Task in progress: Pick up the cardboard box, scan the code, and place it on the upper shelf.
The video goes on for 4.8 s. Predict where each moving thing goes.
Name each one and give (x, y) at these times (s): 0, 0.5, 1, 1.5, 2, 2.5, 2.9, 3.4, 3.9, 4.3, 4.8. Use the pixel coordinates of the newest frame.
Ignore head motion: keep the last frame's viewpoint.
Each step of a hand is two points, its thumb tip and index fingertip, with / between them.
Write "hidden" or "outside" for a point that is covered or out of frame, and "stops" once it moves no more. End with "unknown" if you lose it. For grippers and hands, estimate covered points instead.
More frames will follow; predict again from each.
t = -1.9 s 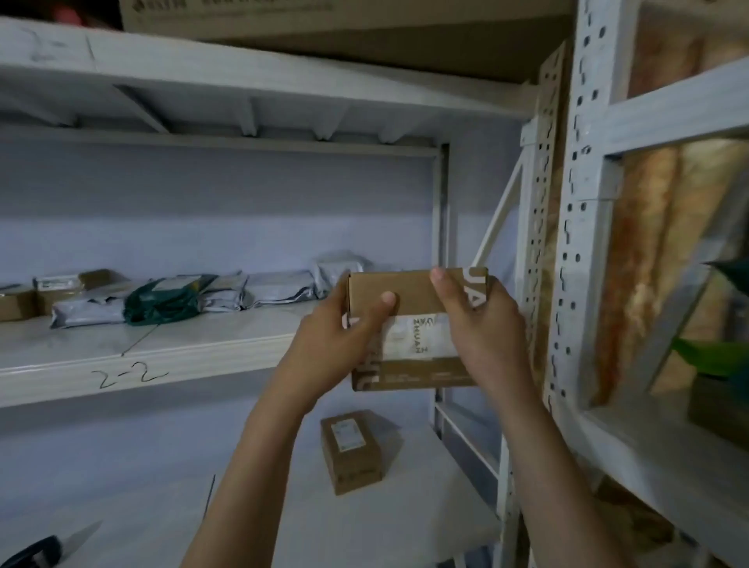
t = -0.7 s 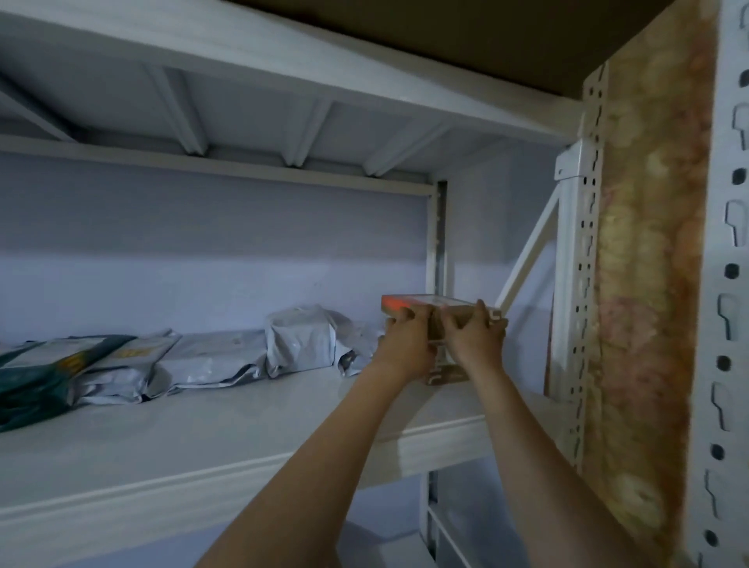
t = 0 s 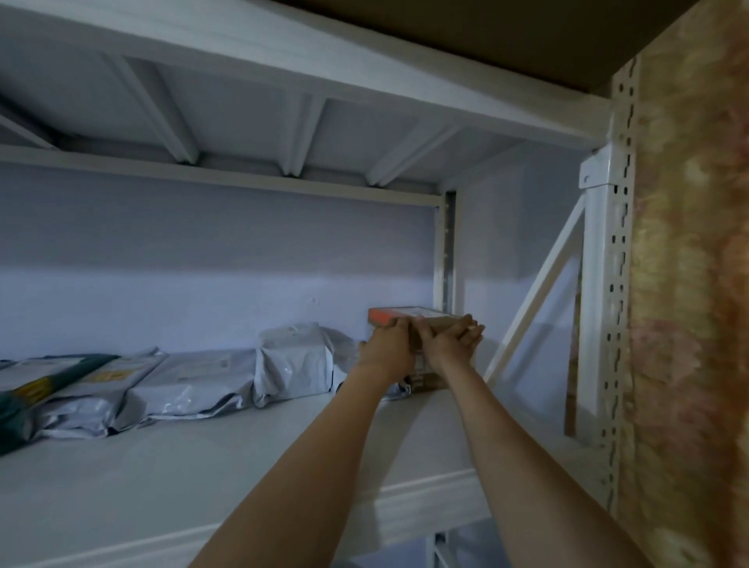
left hand: (402, 348)/(408, 325) (389, 335)/(377, 294) outside/(301, 567) outside outside outside outside outside outside outside outside
right hand: (416, 314)/(472, 317) (411, 317)/(452, 309) (372, 496)/(353, 496) outside outside outside outside outside outside outside outside

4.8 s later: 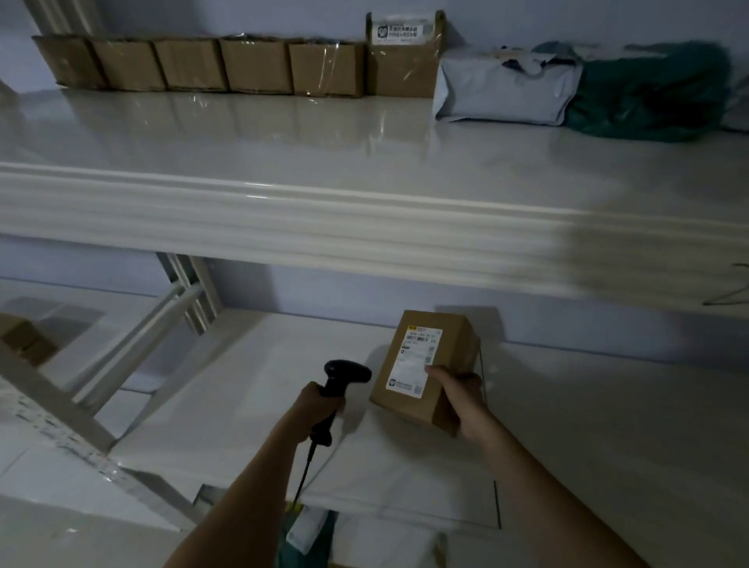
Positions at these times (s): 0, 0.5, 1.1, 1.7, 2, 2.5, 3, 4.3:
brown cardboard box with white shipping label: (425, 370) (415, 383) (410, 385) (412, 384) (423, 384) (432, 386) (479, 401) hidden
black handheld barcode scanner: (336, 392) (329, 372) (334, 367) (325, 370) (312, 393) (314, 395) (320, 398) (320, 398)
left hand: (341, 405)/(336, 409) (344, 369)/(343, 374) (343, 371)/(343, 375) (340, 382)/(335, 372) (324, 400)/(313, 400) (317, 404)/(311, 413) (419, 379)/(410, 358) unknown
right hand: (423, 369)/(454, 374) (400, 388)/(457, 385) (393, 397)/(448, 383) (399, 390)/(452, 384) (421, 382)/(434, 393) (449, 372)/(442, 389) (506, 385)/(491, 398) unknown

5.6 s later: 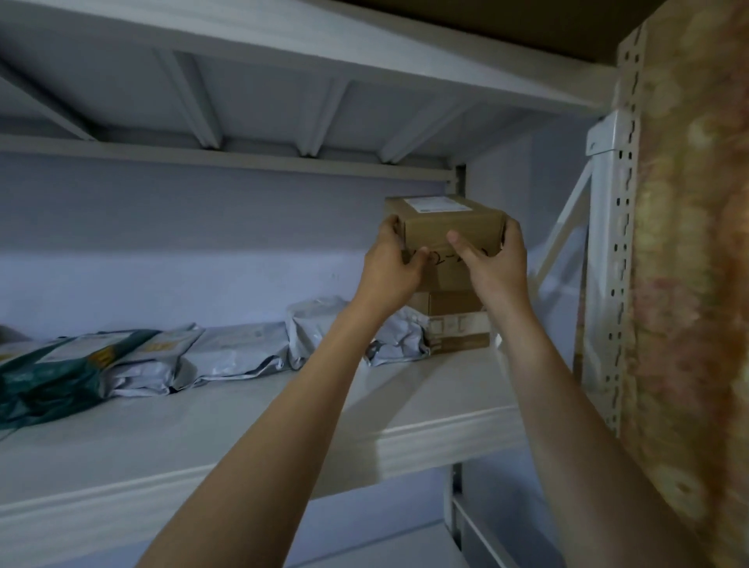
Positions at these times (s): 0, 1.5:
brown cardboard box with white shipping label: (446, 242) (440, 262)
left hand: (425, 246)/(400, 217) (437, 287)/(427, 267)
right hand: (448, 231)/(480, 216) (464, 272)/(478, 255)

